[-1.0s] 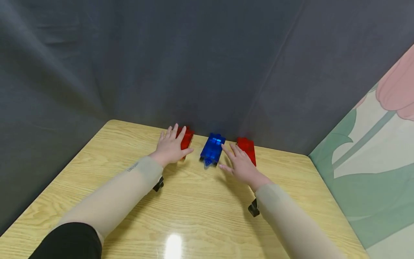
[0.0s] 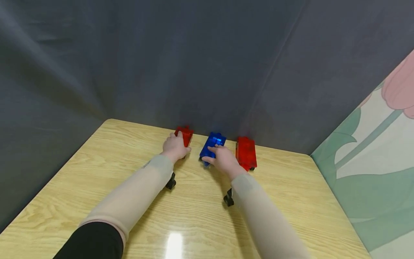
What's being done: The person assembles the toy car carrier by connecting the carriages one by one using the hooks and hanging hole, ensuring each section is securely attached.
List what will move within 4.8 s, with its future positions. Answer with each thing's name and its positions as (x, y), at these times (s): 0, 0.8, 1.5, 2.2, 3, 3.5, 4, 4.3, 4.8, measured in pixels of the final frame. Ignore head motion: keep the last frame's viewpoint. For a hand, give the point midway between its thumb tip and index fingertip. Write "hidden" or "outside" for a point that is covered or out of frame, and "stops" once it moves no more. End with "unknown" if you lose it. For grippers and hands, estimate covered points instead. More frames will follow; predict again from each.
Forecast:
red translucent toy carriage: (182, 142) (184, 142) (183, 141) (174, 146) (162, 160) (156, 172) (154, 175) stops
left hand: (190, 139) (189, 138) (185, 139) (177, 144) (167, 160) (161, 171) (158, 173) stops

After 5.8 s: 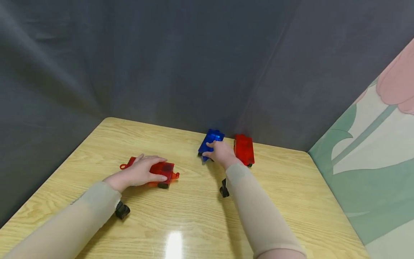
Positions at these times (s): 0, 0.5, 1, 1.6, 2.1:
right hand: (208, 149) (209, 149) (210, 146) (216, 134) (215, 136)

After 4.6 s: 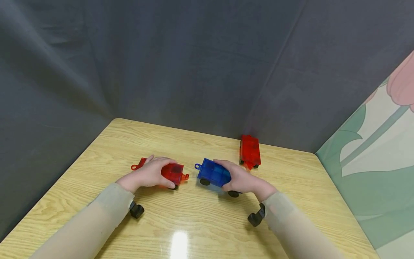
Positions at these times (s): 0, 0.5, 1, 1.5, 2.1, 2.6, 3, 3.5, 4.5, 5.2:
blue translucent toy carriage: (220, 175) (215, 178) (213, 179) (212, 179) (212, 180) stops
right hand: (222, 174) (217, 178) (214, 178) unknown

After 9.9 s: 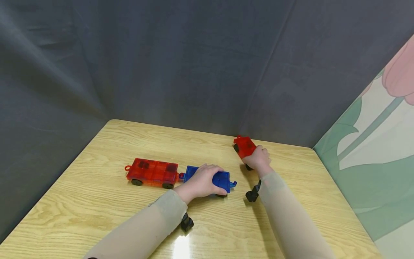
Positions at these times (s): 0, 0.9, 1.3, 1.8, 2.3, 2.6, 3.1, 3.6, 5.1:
red translucent toy carriage: (249, 150) (253, 153) (257, 159) (262, 170) (264, 178) (263, 180) (262, 184) (262, 186) (261, 190)
right hand: (256, 154) (261, 156) (265, 162) (269, 173) (269, 180) (267, 183) (267, 186) (267, 188) (267, 191)

